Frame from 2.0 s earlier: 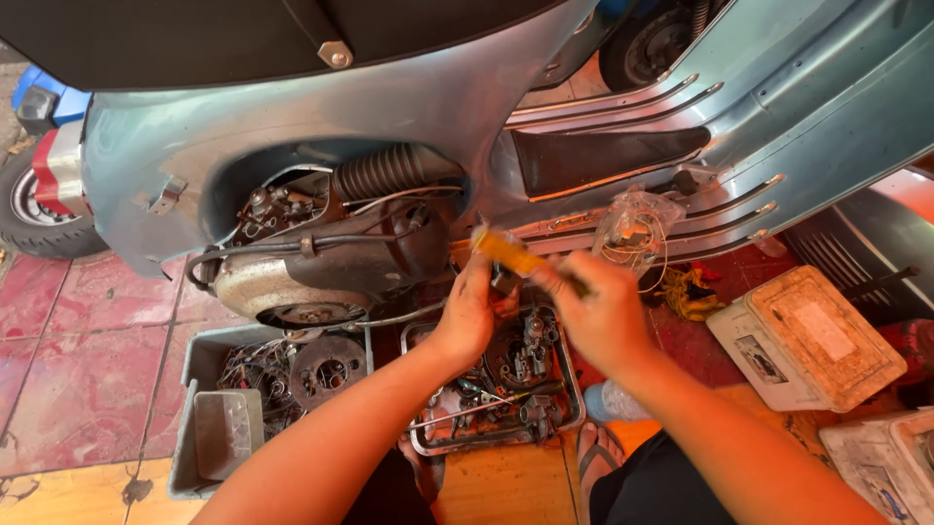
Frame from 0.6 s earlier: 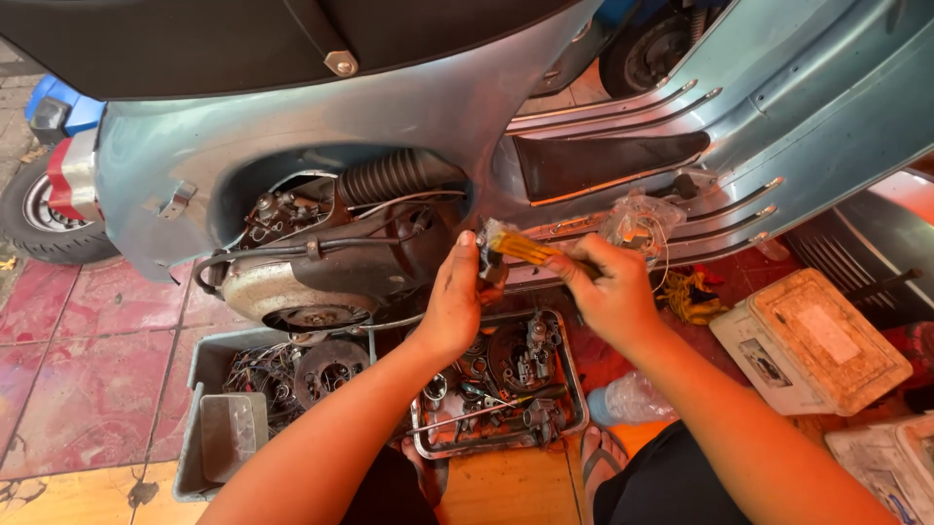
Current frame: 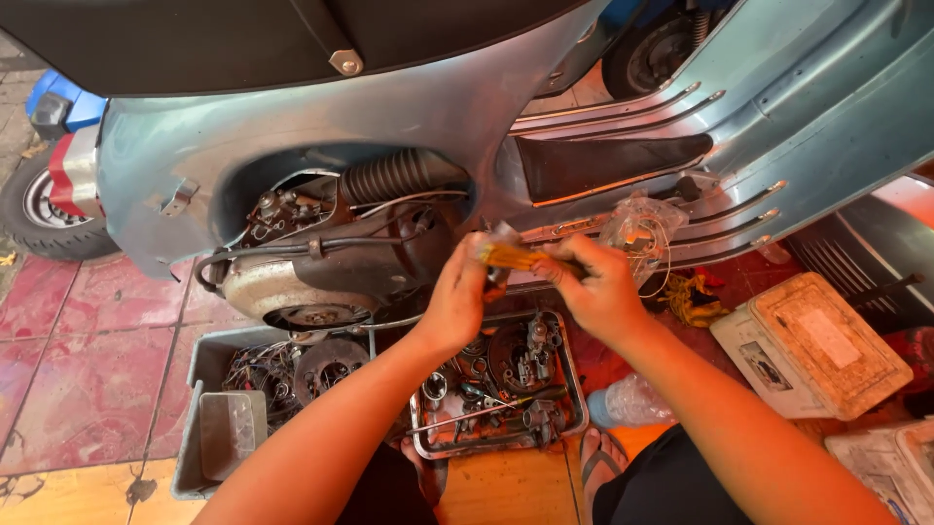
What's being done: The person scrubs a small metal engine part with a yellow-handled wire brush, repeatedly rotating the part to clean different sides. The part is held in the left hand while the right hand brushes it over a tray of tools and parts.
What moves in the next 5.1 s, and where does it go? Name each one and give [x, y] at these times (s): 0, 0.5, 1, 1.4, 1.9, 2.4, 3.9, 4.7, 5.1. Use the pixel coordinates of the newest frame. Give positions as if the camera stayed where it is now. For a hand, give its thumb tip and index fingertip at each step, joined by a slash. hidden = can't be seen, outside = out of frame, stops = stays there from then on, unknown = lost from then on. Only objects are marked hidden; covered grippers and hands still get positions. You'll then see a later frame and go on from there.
yellow-handled wire brush: [525, 260] [538, 255] [537, 269] [538, 262] [536, 258] [536, 255] [528, 251] [526, 247] [523, 238]
small metal engine part: [496, 273] [497, 266] [508, 287] [507, 280] [497, 271] [497, 267] [501, 256] [501, 256] [511, 259]
left hand: [474, 238]/[504, 261] [477, 235]/[503, 268] [498, 256]/[517, 273] [487, 252]/[526, 261] [479, 242]/[506, 265] [480, 242]/[499, 261] [486, 245]/[499, 259] [500, 250]/[464, 241] [501, 257]/[496, 245]
right hand: [540, 264]/[546, 268] [550, 261]/[560, 264] [548, 277]/[555, 274] [550, 265]/[556, 257] [549, 265]/[552, 272] [547, 260]/[552, 266] [536, 285]/[537, 269] [536, 286]/[543, 277] [531, 277]/[537, 263]

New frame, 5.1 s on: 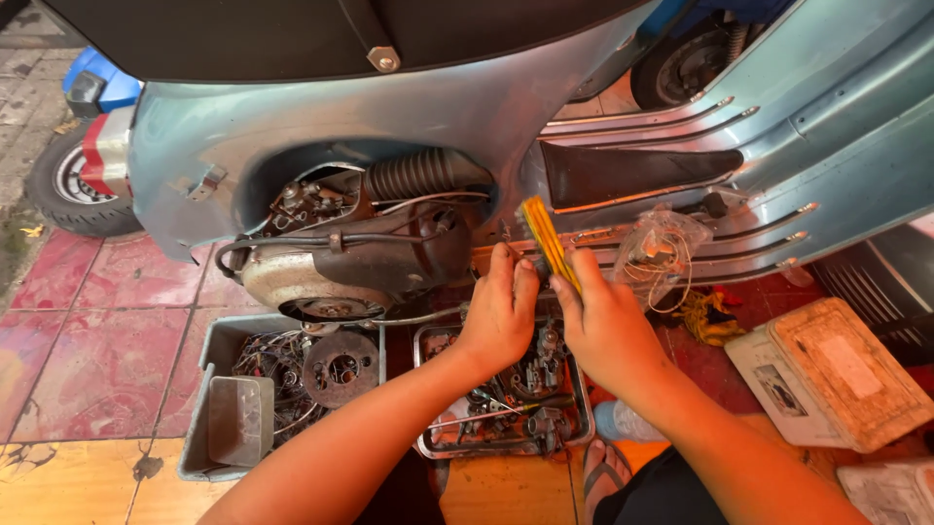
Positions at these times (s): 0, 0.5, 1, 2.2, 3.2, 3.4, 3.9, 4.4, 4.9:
yellow-handled wire brush: [550, 245] [560, 257] [545, 260] [544, 265] [563, 247] [580, 248] [550, 259] [532, 256] [535, 257]
small metal engine part: [534, 265] [543, 272] [520, 259] [518, 257] [533, 269] [531, 271] [522, 265] [509, 261] [513, 260]
left hand: [525, 263]/[519, 250] [534, 272]/[535, 273] [506, 251]/[507, 258] [507, 248]/[510, 243] [535, 265]/[527, 251] [529, 265]/[526, 253] [507, 261]/[498, 247] [488, 249]/[500, 251] [497, 250]/[502, 254]
right hand: [556, 285]/[563, 271] [567, 301]/[574, 293] [552, 308]/[552, 295] [550, 313]/[553, 289] [566, 293]/[568, 270] [581, 290]/[585, 271] [554, 310]/[552, 281] [541, 317]/[534, 263] [544, 321]/[536, 269]

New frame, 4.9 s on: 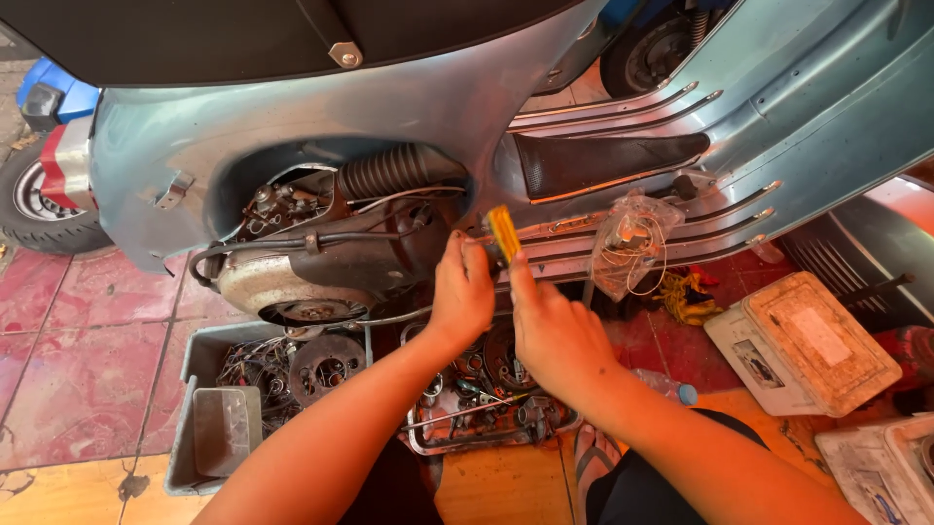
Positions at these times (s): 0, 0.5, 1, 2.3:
yellow-handled wire brush: [509, 245] [511, 249] [517, 244] [526, 297]
small metal engine part: [489, 251] [491, 251] [497, 249] [499, 279]
left hand: [472, 241]/[479, 245] [474, 238]/[467, 226] [480, 243]/[494, 249] [497, 265]/[511, 293]
right hand: [521, 308]/[511, 257] [521, 305]/[514, 258] [525, 301]/[521, 257] [537, 297]/[537, 291]

